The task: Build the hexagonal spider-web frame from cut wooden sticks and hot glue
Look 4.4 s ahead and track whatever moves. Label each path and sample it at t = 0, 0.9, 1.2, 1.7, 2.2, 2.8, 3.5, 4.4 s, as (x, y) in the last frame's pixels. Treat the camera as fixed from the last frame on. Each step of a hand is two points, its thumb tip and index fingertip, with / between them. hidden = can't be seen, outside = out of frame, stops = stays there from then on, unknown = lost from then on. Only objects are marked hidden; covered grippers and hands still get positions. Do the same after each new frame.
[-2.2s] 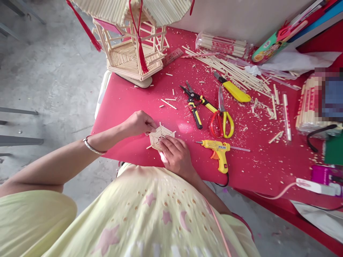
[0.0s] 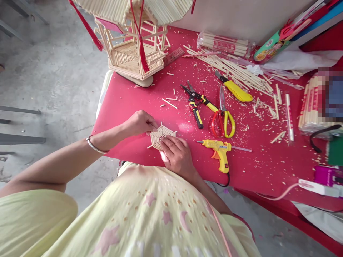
hexagonal wooden web frame: (162, 139) (162, 139) (162, 139) (161, 139) (159, 133) stops
left hand: (156, 130)/(157, 130) (155, 130)/(157, 130) (155, 127)/(155, 127) (148, 133)/(148, 130) (151, 117)/(153, 115) (150, 115)/(152, 115) (152, 120)/(156, 119) (150, 115)/(152, 116)
right hand: (163, 151)/(157, 143) (163, 151)/(157, 144) (162, 152)/(157, 143) (173, 151)/(171, 145) (168, 152)/(166, 144) (166, 154)/(163, 144) (158, 159)/(157, 145) (165, 157)/(162, 147)

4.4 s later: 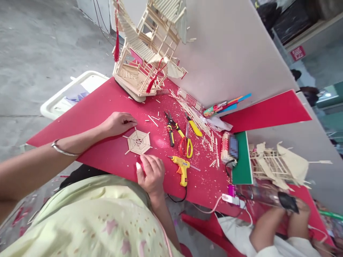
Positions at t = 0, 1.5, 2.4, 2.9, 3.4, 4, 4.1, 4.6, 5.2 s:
short wooden stick: (153, 121) (146, 120) (133, 119) (126, 124) (130, 129) (130, 128) (130, 128) (130, 129) (134, 127)
left hand: (137, 124)/(137, 125) (135, 117)/(137, 113) (127, 121)/(128, 121) (121, 127)/(121, 127) (124, 131)/(124, 132) (124, 132)/(124, 132) (124, 132)/(124, 133) (124, 132)/(125, 133) (128, 128)/(128, 129)
right hand: (138, 166)/(138, 156) (152, 123)/(150, 122) (151, 155)/(150, 147) stops

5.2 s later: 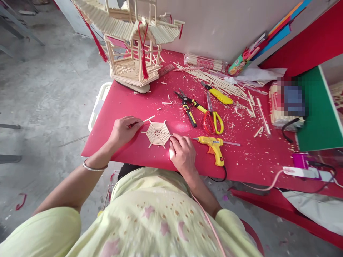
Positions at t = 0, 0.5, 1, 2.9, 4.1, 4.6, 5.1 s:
short wooden stick: (147, 120) (155, 118) (157, 121) (155, 122) (154, 115) (160, 109) (155, 104)
red and yellow scissors: (212, 116) (212, 116) (212, 116) (227, 105) hidden (225, 107) (226, 109)
left hand: (142, 123)/(144, 124) (147, 119)/(150, 121) (149, 120)/(152, 121) (147, 120)/(150, 122) (146, 116)/(148, 117) (152, 112)/(152, 112) (150, 110)/(150, 111)
right hand: (173, 145)/(168, 137) (173, 144)/(169, 136) (173, 145)/(169, 136) (218, 117)/(230, 101) unknown

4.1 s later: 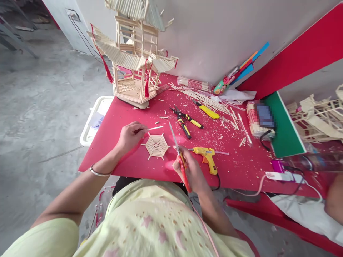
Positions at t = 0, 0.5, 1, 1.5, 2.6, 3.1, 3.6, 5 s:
short wooden stick: (154, 128) (160, 123) (156, 119) (155, 112) (155, 109) (164, 120) (157, 110) (159, 114)
black and yellow cutting pliers: (182, 119) (182, 119) (184, 120) (169, 118) (174, 107) (187, 109) hidden (164, 128)
left hand: (147, 129)/(148, 131) (153, 127)/(152, 126) (152, 125)/(150, 125) (154, 116)/(152, 118) (154, 114)/(153, 115) (163, 123)/(162, 123) (155, 116)/(155, 117) (154, 119)/(152, 125)

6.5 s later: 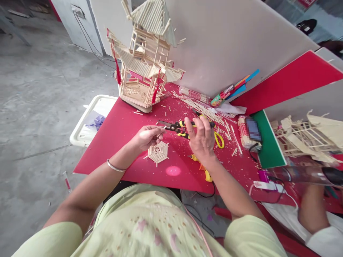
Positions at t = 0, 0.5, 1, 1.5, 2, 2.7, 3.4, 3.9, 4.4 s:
short wooden stick: (162, 129) (162, 122) (165, 125) (162, 126) (162, 125) (162, 125) (168, 125) (174, 119) (173, 117)
red and yellow scissors: (217, 137) (217, 137) (217, 137) (217, 137) (211, 127) (180, 138) (185, 138) (195, 127) (194, 122)
black and yellow cutting pliers: (178, 128) (192, 134) (180, 140) (185, 132) (185, 127) stops
left hand: (165, 130)/(164, 133) (165, 124)/(161, 127) (167, 129)/(166, 128) (166, 127)/(164, 130) (166, 127)/(165, 127) (165, 127)/(165, 125) (169, 126)/(169, 125) (179, 120)/(176, 121) (177, 119)/(174, 119)
right hand: (193, 134)/(184, 119) (195, 146)/(193, 127) (186, 153)/(180, 146) (189, 149)/(183, 144) (201, 129)/(205, 123) (176, 144)/(181, 132) (174, 142)/(176, 135) (174, 136)/(181, 127) (173, 134)/(178, 127)

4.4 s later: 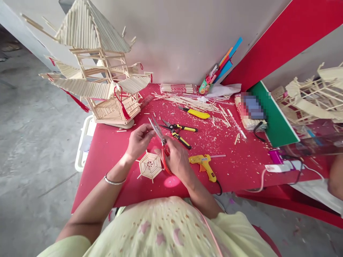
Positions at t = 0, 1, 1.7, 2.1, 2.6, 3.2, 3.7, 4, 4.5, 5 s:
short wooden stick: (153, 130) (152, 132) (151, 132) (151, 133) (151, 133) (151, 133) (152, 134) (156, 135) (160, 143) (151, 133)
red and yellow scissors: (163, 142) (161, 144) (161, 143) (161, 144) (160, 144) (161, 145) (168, 137) (175, 133) (168, 133) (161, 142)
left hand: (156, 131)/(155, 131) (154, 132)/(154, 133) (152, 132)/(153, 133) (153, 134)/(154, 134) (152, 134)/(153, 134) (153, 134)/(153, 134) (154, 132)/(150, 133) (156, 135)/(154, 135) (162, 145)/(161, 146) (154, 133)/(153, 134)
right hand: (157, 148)/(163, 136) (155, 150)/(162, 137) (155, 150)/(162, 136) (156, 150)/(161, 138) (154, 150)/(160, 138) (155, 149)/(159, 141) (160, 140)/(162, 131) (164, 135)/(169, 126) (163, 137)/(165, 125) (159, 147)/(163, 137)

